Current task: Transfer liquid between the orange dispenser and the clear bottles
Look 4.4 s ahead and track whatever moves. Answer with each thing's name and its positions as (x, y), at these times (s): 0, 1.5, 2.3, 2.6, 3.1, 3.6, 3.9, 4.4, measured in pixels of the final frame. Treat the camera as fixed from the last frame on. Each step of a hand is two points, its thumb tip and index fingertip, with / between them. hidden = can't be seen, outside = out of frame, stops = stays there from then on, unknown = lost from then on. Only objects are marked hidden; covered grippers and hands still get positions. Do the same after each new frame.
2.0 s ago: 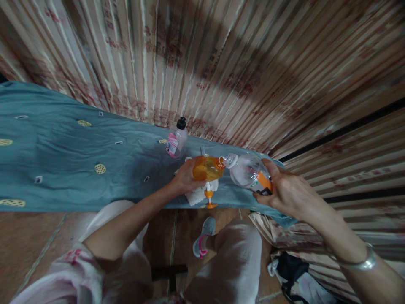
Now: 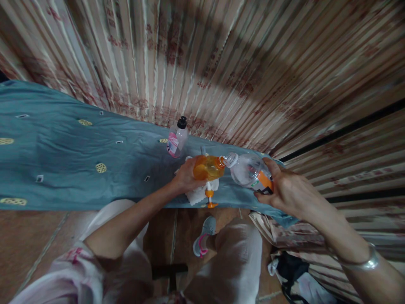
left hand: (206, 181)/(205, 159) (207, 183)/(208, 160) (204, 168)/(205, 153) (203, 166)/(204, 151) (199, 163)/(200, 150) stops

